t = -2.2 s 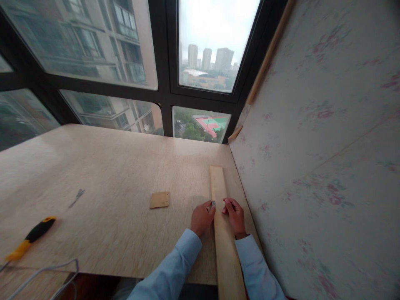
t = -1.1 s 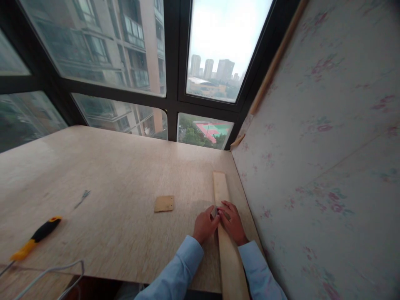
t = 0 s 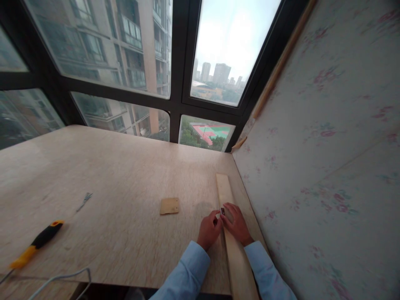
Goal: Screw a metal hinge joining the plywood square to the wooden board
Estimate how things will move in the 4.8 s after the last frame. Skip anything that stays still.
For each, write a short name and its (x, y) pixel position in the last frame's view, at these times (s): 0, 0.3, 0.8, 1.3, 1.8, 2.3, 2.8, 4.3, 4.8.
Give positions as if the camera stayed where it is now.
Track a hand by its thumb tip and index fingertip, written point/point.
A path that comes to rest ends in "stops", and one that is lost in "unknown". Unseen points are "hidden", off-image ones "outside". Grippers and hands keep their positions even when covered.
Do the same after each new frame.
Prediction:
left hand: (220, 219)/(221, 213) (220, 219)/(222, 214) (220, 219)/(222, 214) (219, 219)/(221, 215) (218, 219)/(220, 216) (218, 219)/(221, 216) (218, 220)/(220, 216) (76, 210)/(78, 202) (75, 211)/(81, 204)

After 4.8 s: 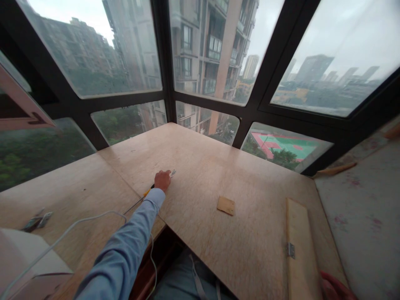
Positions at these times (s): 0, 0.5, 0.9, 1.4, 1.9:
small metal screw: hidden hidden (249, 210) (298, 253) (302, 246)
left hand: (169, 177)/(171, 173) (185, 176)/(188, 174) (244, 209)/(248, 210) (293, 254)/(302, 250) (287, 256)/(292, 250)

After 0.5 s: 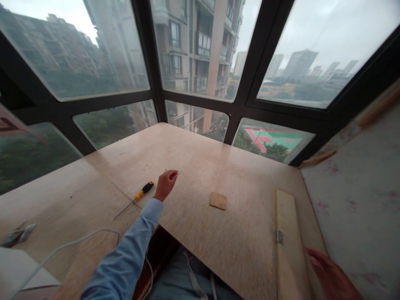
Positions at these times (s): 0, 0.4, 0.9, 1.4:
small metal screw: hidden (238, 203) (283, 240) (289, 232)
left hand: (176, 175)/(179, 173) (233, 203)/(237, 203) (279, 241)/(287, 236) (275, 243)/(279, 237)

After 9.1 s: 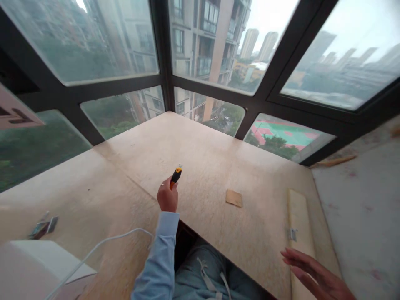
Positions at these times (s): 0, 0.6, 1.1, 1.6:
yellow and black screwdriver: (174, 180) (304, 247) (334, 267) (328, 253)
left hand: (175, 184)/(173, 177) (315, 254)/(305, 241) (320, 254)/(310, 254) (305, 244)/(292, 242)
right hand: (294, 271)/(284, 254) (309, 265)/(302, 245) (335, 275)/(322, 258) (329, 251)/(321, 248)

